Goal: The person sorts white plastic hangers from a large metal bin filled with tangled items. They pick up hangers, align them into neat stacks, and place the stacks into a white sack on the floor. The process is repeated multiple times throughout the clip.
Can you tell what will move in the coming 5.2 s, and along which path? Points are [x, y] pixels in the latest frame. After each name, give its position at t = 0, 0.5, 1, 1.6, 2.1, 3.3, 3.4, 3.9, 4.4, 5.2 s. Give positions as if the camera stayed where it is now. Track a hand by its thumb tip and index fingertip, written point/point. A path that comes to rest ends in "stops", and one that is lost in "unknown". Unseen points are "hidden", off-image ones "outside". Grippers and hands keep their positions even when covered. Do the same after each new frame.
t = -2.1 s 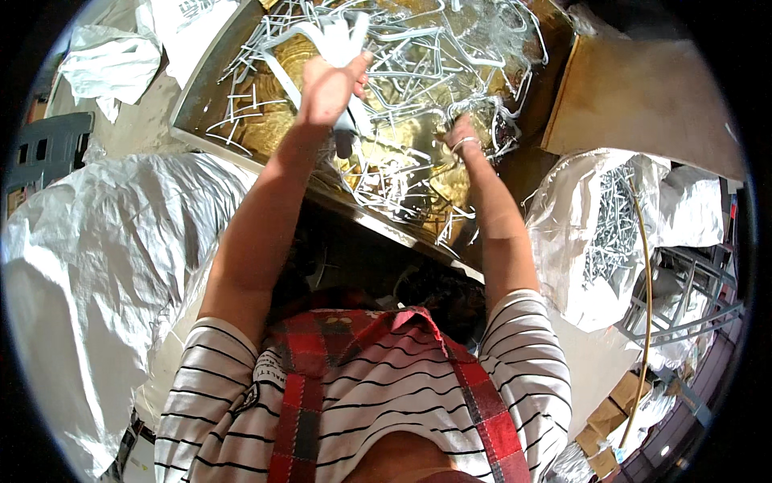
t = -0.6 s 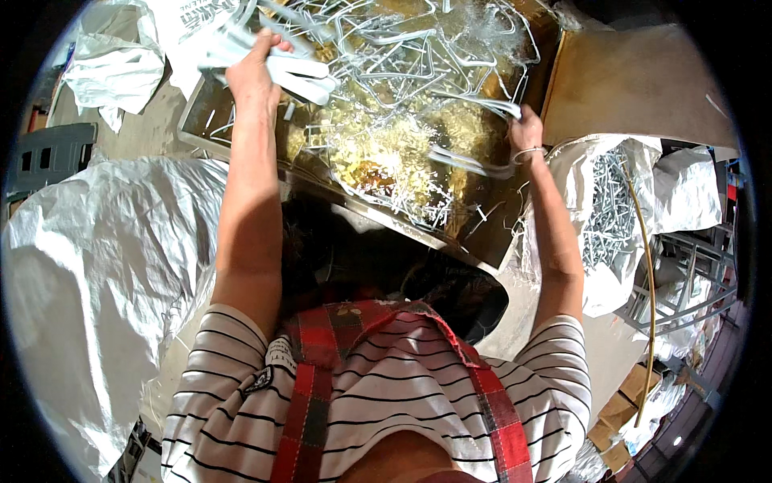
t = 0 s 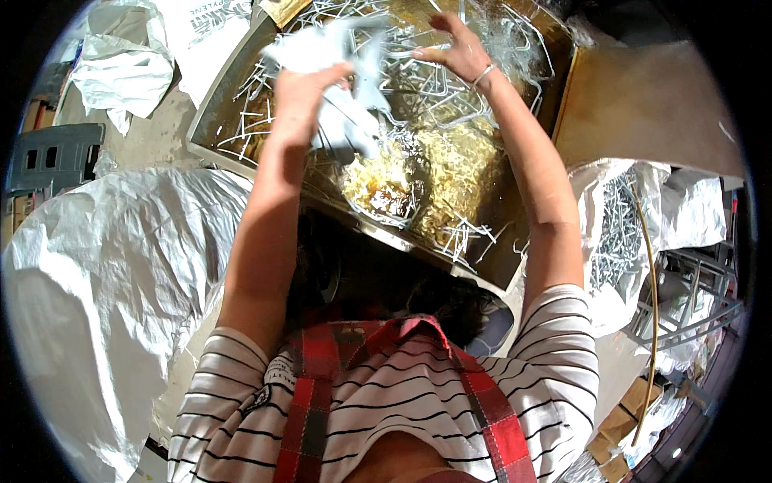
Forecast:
bundle of white plastic hangers: [335, 82] [274, 84] [342, 128] [377, 121] [369, 86] [343, 84] [320, 75] [385, 99] [382, 108] [390, 95]
left hand: [348, 70]/[338, 61] [281, 56]/[277, 58] [376, 95]/[379, 105] [367, 80]/[373, 84] [408, 96]/[392, 83] [296, 52]/[309, 52] [279, 50]/[288, 50] [405, 103]/[407, 88] [368, 73]/[376, 78] [367, 65]/[374, 66]
right hand: [418, 51]/[434, 13] [404, 127]/[409, 110] [399, 124]/[414, 113] [406, 167]/[394, 145] [476, 154]/[472, 144] [448, 141]/[446, 144] [481, 145]/[485, 141] [425, 89]/[428, 76] [407, 205]/[403, 127] [430, 184]/[435, 179]

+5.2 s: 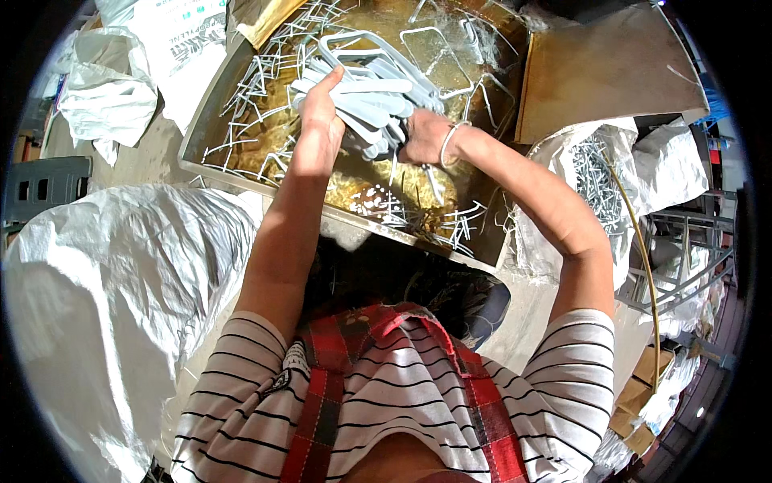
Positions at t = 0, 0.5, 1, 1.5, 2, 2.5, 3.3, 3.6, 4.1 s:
bundle of white plastic hangers: [364, 94] [366, 101] [321, 115] [319, 128] [389, 96] [415, 112] [399, 138] [393, 132] [383, 145]
left hand: [341, 70]/[348, 72] [315, 73]/[329, 69] [344, 137]/[346, 132] [341, 152]/[339, 146] [394, 140]/[393, 118] [425, 150]/[423, 125] [390, 98]/[398, 94] [381, 95]/[396, 96] [340, 100]/[375, 94]
right hand: [409, 167]/[412, 162] [467, 201]/[459, 183] [612, 180]/[630, 172] [459, 167]/[465, 152] [430, 70]/[412, 75] [439, 100]/[434, 97] [416, 218]/[403, 199] [450, 128]/[453, 122] [410, 151]/[394, 141]

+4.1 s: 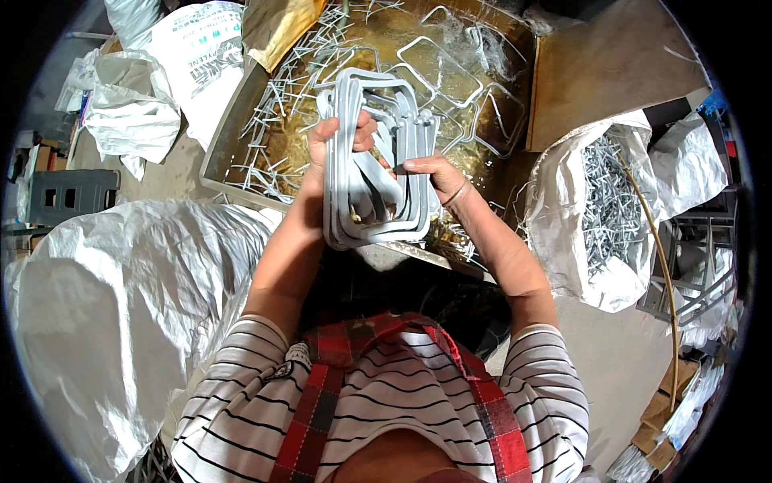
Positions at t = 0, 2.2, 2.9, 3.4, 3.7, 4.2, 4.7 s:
bundle of white plastic hangers: [378, 159] hidden [127, 325] [150, 313] [129, 332] hidden hidden
large white woven sack: [121, 320] [121, 320] [137, 352] [147, 343] [152, 352] [148, 309] [148, 309]

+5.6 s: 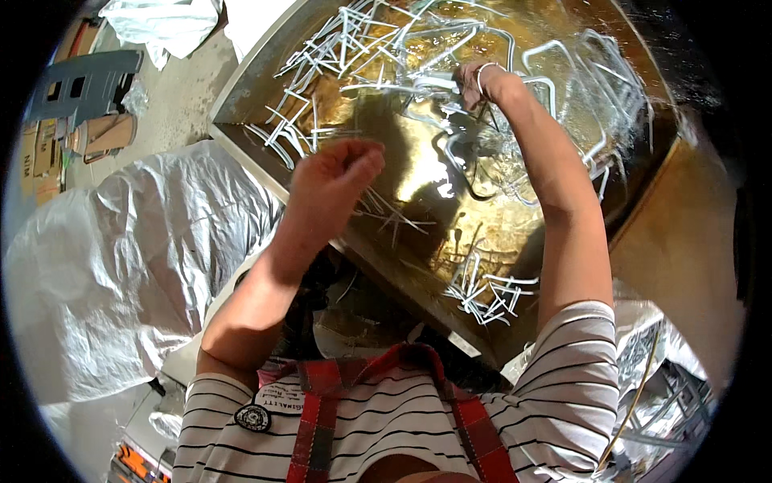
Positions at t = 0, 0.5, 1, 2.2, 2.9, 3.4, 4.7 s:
bundle of white plastic hangers: hidden [517, 176] [501, 214] [501, 247] [519, 243] [489, 179] [379, 171]
left hand: [379, 163]/[383, 156] [461, 214]/[464, 200] [462, 205]/[459, 186] [465, 205]/[473, 199] [500, 210]/[499, 198] [385, 113]/[399, 113] [410, 127]/[416, 128]
right hand: [471, 101]/[469, 94] [515, 239]/[515, 207] [534, 191]/[546, 183] [550, 242]/[551, 245] [561, 232]/[562, 229] [562, 232]/[557, 230] [530, 192]/[529, 186]

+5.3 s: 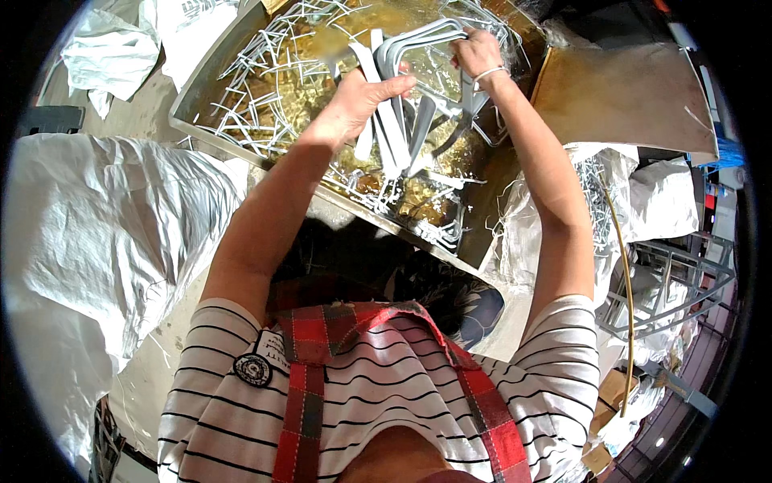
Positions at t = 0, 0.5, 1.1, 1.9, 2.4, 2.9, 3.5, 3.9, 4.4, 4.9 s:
bundle of white plastic hangers: [404, 94] [354, 81] [307, 64] [345, 84] [364, 97] [372, 73] [347, 68] [283, 53] [318, 72] [298, 76]
left hand: [404, 74]/[403, 70] [334, 40]/[334, 47] [282, 29]/[289, 42] [354, 56]/[355, 57] [382, 87]/[378, 83] [370, 55]/[370, 56] [307, 37]/[314, 34] [298, 40]/[295, 36] [323, 55]/[324, 57] [304, 61]/[302, 61]
right hand: [451, 43]/[455, 44] [528, 104]/[533, 97] [496, 127]/[493, 130] [435, 149]/[444, 132] [481, 105]/[473, 123] [476, 104]/[464, 108] [393, 117]/[379, 124] [482, 117]/[483, 111] [429, 66]/[433, 55] [396, 69]/[400, 69]

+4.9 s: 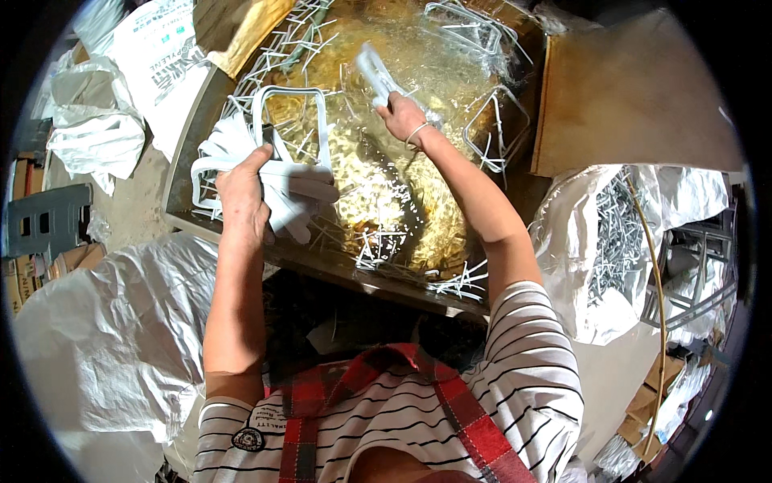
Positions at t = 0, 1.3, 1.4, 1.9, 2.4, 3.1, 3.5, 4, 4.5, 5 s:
bundle of white plastic hangers: [265, 163] [314, 170] [312, 173] [342, 162] [325, 187] [328, 148] [275, 138] [282, 159] [335, 177] [309, 156]
left hand: [267, 146]/[267, 143] [304, 156]/[309, 156] [303, 162]/[308, 162] [330, 147]/[350, 142] [366, 171]/[367, 158] [268, 134]/[297, 116] [239, 121]/[254, 115] [296, 138]/[300, 130] [340, 153]/[349, 152] [280, 120]/[294, 117]
right hand: [385, 109]/[390, 107] [480, 82]/[478, 91] [473, 80]/[471, 85] [382, 174]/[385, 170] [358, 220]/[392, 235] [436, 184]/[431, 189] [508, 182]/[512, 182] [571, 103]/[574, 84] [368, 106]/[352, 67] [342, 237]/[347, 216]

